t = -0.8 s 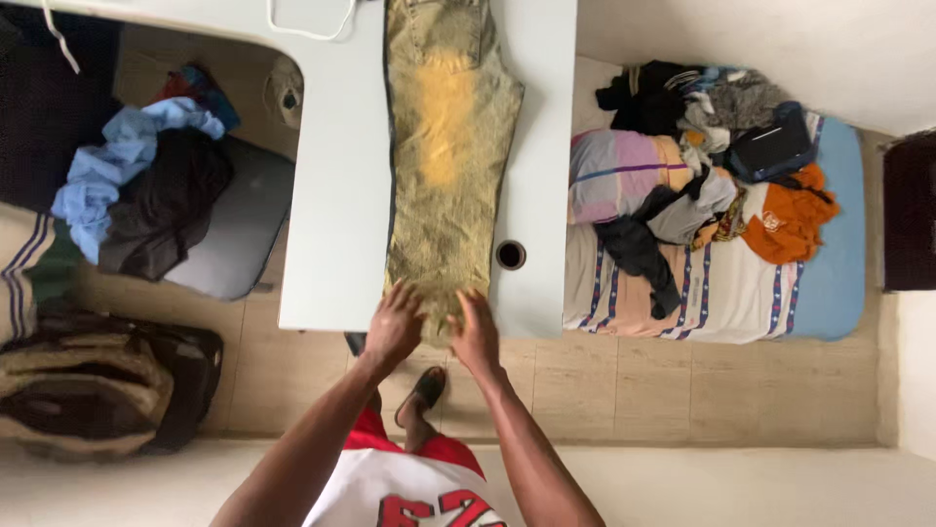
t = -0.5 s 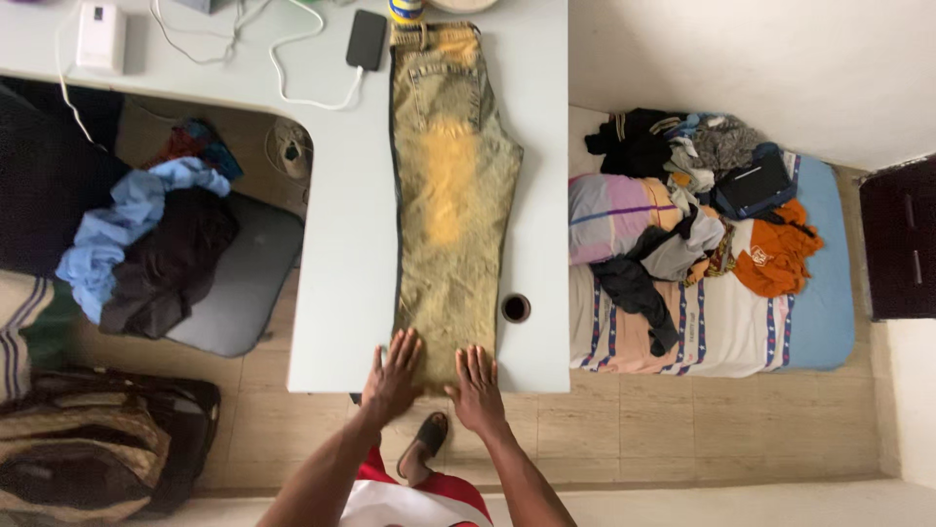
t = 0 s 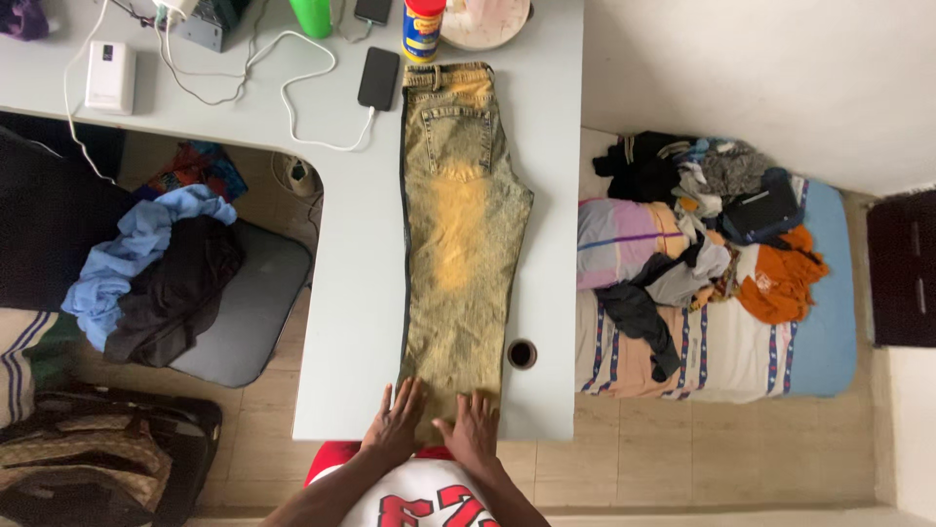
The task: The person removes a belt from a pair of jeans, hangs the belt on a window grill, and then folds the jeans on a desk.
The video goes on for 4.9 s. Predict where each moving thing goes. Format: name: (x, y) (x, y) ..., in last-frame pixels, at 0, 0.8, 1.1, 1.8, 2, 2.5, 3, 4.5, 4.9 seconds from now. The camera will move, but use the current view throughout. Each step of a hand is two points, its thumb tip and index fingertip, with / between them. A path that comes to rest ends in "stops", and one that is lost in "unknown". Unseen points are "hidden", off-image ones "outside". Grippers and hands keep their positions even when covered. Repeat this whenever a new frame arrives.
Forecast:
left hand: (429, 439)/(424, 394) (448, 199)/(453, 200) (446, 143)/(446, 149) (463, 103)/(453, 82) (466, 87)/(455, 67) (464, 76)/(456, 59) (406, 81)/(401, 76) (467, 96)/(451, 73) (466, 201)/(451, 175)
right hand: (440, 422)/(463, 398) (483, 197)/(480, 203) (496, 151)/(497, 147) (457, 122)/(470, 98) (460, 116)/(473, 97) (480, 70)/(489, 76) (496, 68)/(496, 78) (462, 110)/(476, 92) (465, 193)/(480, 175)

